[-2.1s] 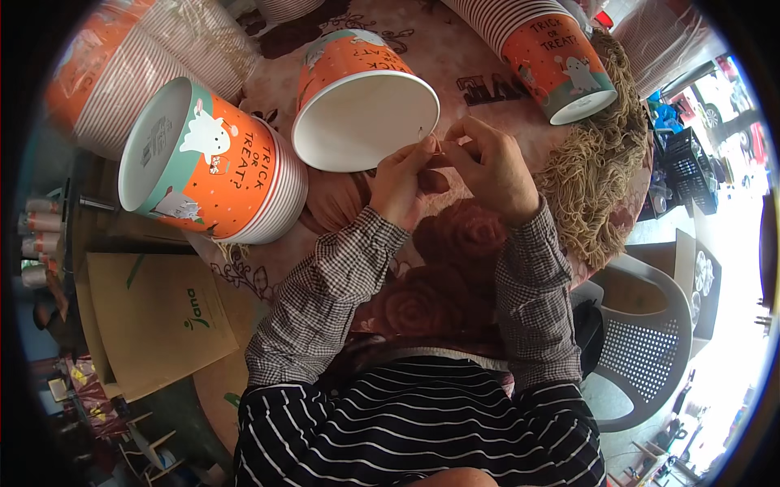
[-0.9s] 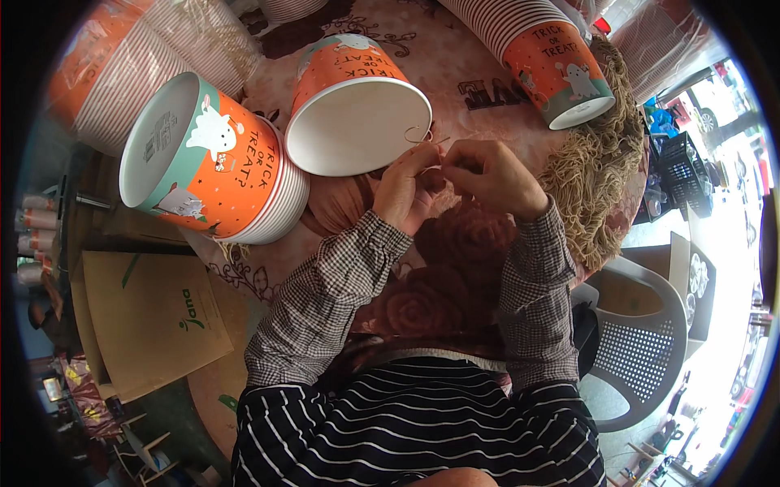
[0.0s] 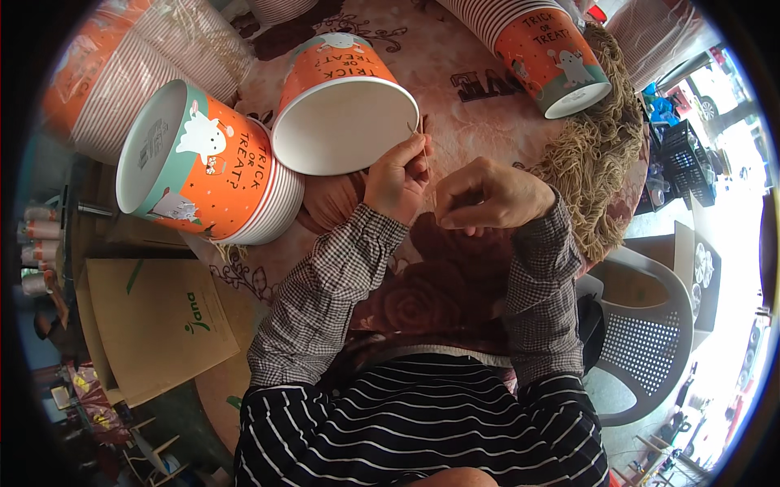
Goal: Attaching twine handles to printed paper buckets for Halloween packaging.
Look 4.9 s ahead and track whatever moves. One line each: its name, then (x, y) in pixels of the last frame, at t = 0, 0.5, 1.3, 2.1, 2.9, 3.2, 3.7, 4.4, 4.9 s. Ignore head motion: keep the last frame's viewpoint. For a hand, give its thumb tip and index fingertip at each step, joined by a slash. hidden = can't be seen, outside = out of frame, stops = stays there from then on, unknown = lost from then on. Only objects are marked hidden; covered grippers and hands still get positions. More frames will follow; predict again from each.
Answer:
orange Halloween paper bucket: (342, 105) (373, 51) (328, 64) (362, 68) (361, 69) (403, 66) (452, 63) (427, 53) (427, 53)
piece of tan twine: (433, 195) (436, 182) (410, 141) (387, 158) (389, 132) (398, 136) (417, 127) (444, 117) (412, 126)
left hand: (422, 138)/(424, 138) (399, 113)/(402, 114) (387, 109)/(396, 108) (357, 93)/(369, 93) (343, 93)/(359, 97) (356, 103)/(369, 127) (405, 118)/(396, 81) (396, 118)/(441, 139) (388, 115)/(396, 110)
right hand: (449, 223)/(453, 223) (448, 132)/(454, 125) (413, 143)/(409, 142) (399, 178)/(402, 178) (434, 147)/(431, 136) (465, 111)/(479, 77) (449, 120)/(465, 89) (474, 109)/(465, 90) (452, 121)/(443, 105)

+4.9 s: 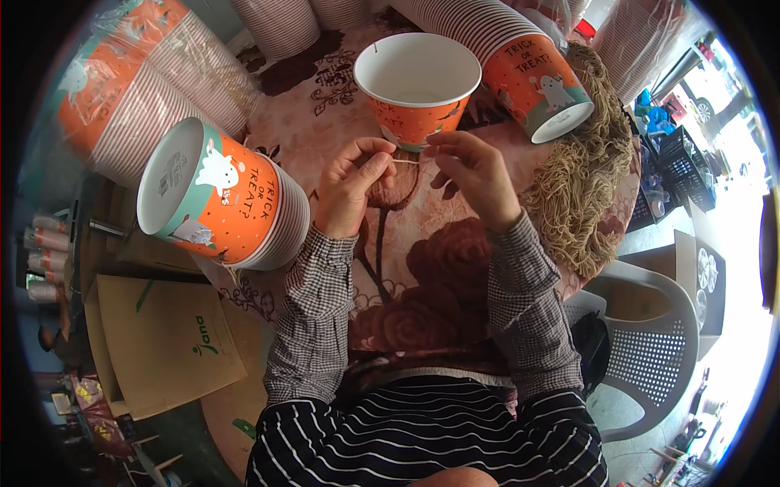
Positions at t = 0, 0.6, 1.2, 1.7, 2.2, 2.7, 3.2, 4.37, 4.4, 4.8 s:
orange Halloween paper bucket: (417, 91) (417, 91) (417, 91) (417, 91) (417, 91) (417, 91) (417, 91) (417, 91) (419, 90) (394, 96)
left hand: (383, 151)/(391, 146) (398, 155)/(398, 151) (390, 147)/(392, 181) (396, 156)/(393, 158) (398, 160)/(394, 160) (393, 153)/(397, 162) (404, 165)/(402, 167) (407, 158)/(405, 145) (407, 158)/(403, 140) (399, 158)/(384, 112)
right hand: (443, 154)/(435, 139) (405, 177)/(404, 170) (411, 171)/(411, 166) (415, 170)/(415, 163) (427, 154)/(420, 156) (415, 164)/(415, 167) (414, 172)/(418, 170) (494, 70)/(493, 73) (493, 81)/(489, 83) (446, 135)/(447, 133)

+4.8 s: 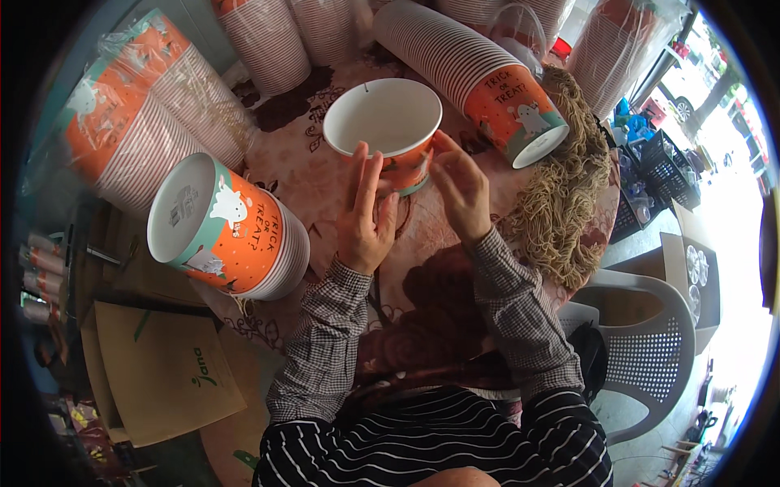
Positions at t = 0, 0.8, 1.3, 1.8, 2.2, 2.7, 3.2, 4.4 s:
orange Halloween paper bucket: (385, 134) (349, 139) (352, 140) (360, 141) (367, 136) (384, 145) (353, 143) (403, 139)
piece of tan twine: (388, 185) (383, 183) (388, 180) (393, 188) (407, 190) (392, 170) (377, 152) (436, 163)
left hand: (392, 191)/(377, 149) (368, 184)/(362, 175) (374, 186)/(371, 178) (386, 193)/(387, 173) (394, 197)/(390, 189) (416, 227)/(417, 213) (384, 194)/(384, 180) (387, 184)/(388, 181)
right hand: (434, 167)/(434, 165) (400, 193)/(401, 187) (402, 190)/(406, 184) (401, 191)/(407, 184) (422, 190)/(419, 177) (398, 240)/(404, 199) (394, 214)/(392, 180) (422, 194)/(421, 187)

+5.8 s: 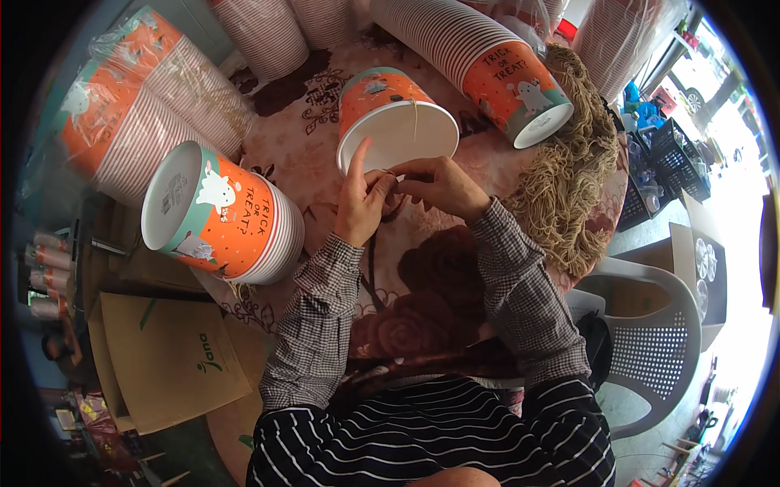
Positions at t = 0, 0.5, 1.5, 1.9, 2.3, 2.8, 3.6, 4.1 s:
piece of tan twine: (414, 134) (416, 140) (413, 144) (419, 144) (426, 143) (420, 150) (424, 137) (411, 141)
left hand: (393, 175)/(372, 139) (397, 178)/(380, 144) (398, 178)/(396, 177) (395, 181)/(396, 172) (409, 188)/(403, 166) (406, 189)/(400, 182) (388, 179)/(386, 176) (375, 167)/(379, 171)
right hand: (402, 188)/(393, 176) (407, 180)/(401, 173) (409, 167)/(405, 168) (411, 163)/(419, 165) (416, 159)/(418, 177) (411, 163)/(417, 185) (428, 143)/(428, 148) (427, 155)/(439, 146)

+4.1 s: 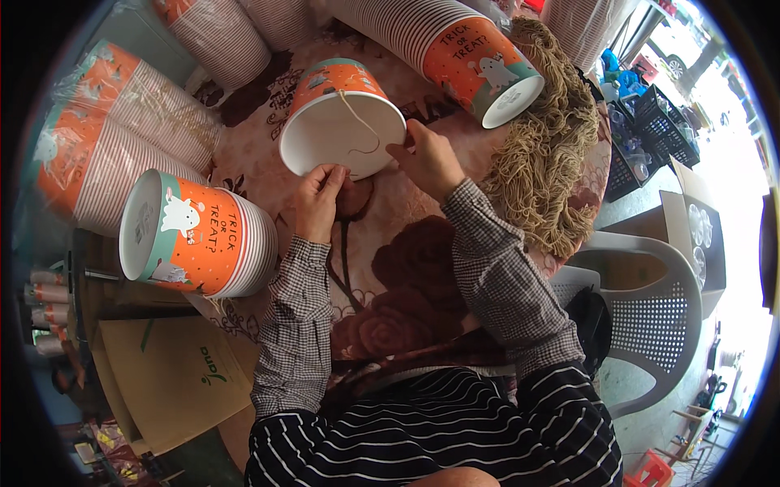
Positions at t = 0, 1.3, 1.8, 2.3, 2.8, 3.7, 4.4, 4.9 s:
orange Halloween paper bucket: (341, 119) (323, 143) (290, 154) (308, 154) (404, 111) (402, 109) (361, 129) (360, 126)
piece of tan twine: (374, 135) (316, 171) (296, 190) (309, 196) (392, 132) (410, 138) (363, 144) (385, 145)
left hand: (340, 166)/(346, 169) (354, 171)/(358, 168) (339, 167)/(344, 167) (357, 169)/(362, 168) (344, 168)/(351, 165) (355, 173)/(363, 170) (373, 192)/(374, 186) (350, 190)/(349, 181)
right hand: (391, 147)/(404, 136) (380, 156)/(387, 137) (381, 144)/(377, 143) (380, 163)/(372, 145) (382, 157)/(377, 149) (371, 176)/(373, 173) (378, 184)/(376, 181) (371, 178)/(371, 174)

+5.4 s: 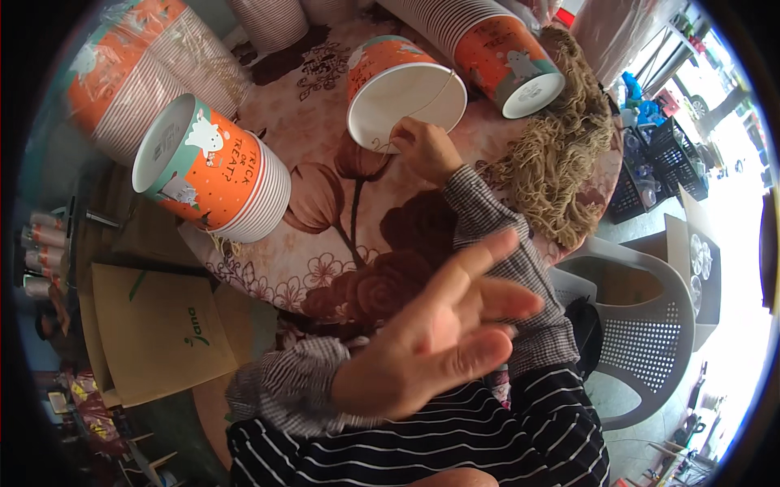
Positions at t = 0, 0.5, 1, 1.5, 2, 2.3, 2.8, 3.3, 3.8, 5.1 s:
orange Halloween paper bucket: (402, 93) (388, 95) (392, 95) (365, 93) (357, 99) (347, 101) (348, 87) (338, 92) (347, 95) (338, 98)
piece of tan twine: (418, 111) (400, 117) (383, 142) (385, 121) (379, 117) (359, 118) (359, 113) (362, 112) (373, 114) (354, 122)
left hand: (512, 347)/(496, 237) (584, 442)/(630, 376) (405, 201)/(408, 191) (363, 155)/(363, 125) (372, 142)/(372, 136) (375, 152)/(382, 138) (362, 130)/(362, 125) (371, 139)/(371, 131) (381, 149)/(385, 143) (370, 153)/(369, 148)
right hand: (396, 141)/(397, 137) (383, 141)/(385, 137) (392, 137)/(389, 140) (399, 122)/(400, 115) (390, 124)/(389, 114) (392, 127)/(390, 118) (388, 129)/(388, 121) (377, 140)/(374, 130) (382, 140)/(380, 132) (386, 133)/(386, 127)

